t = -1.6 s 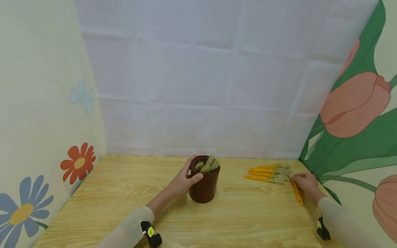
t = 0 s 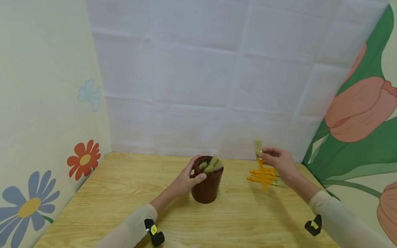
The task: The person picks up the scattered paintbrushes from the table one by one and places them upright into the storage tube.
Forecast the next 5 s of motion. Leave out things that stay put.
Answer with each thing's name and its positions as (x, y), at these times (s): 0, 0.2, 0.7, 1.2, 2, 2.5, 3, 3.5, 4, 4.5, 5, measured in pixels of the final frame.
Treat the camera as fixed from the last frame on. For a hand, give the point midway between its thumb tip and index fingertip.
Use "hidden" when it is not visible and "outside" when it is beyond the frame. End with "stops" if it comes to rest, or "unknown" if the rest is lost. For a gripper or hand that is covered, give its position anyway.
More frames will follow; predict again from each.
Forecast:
orange-handled paintbrush: (261, 165) (253, 160) (237, 148) (223, 157) (217, 168) (217, 168) hidden hidden hidden hidden hidden
right hand: (253, 152) (249, 149) (239, 142) (225, 152) (215, 165) (223, 163) (236, 167) (250, 177) (263, 178) (268, 183) (269, 186)

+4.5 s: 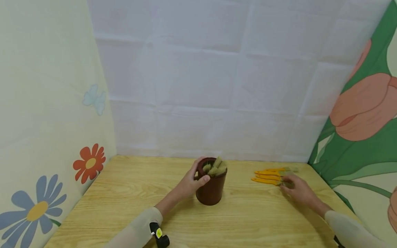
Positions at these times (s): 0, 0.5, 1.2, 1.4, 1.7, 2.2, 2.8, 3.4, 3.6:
orange-handled paintbrush: (272, 182) (273, 183) (272, 183) (273, 183) (271, 181) (272, 176) (270, 175) (260, 170) (257, 160)
right hand: (273, 184) (274, 187) (273, 188) (274, 187) (272, 182) (272, 173) (272, 167) (259, 162) (257, 156)

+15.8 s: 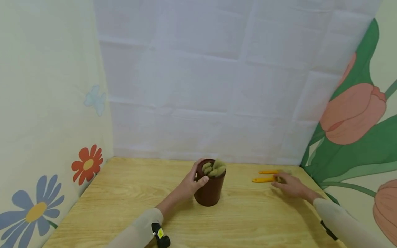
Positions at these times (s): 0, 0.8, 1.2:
right hand: (266, 179) (272, 179) (273, 183)

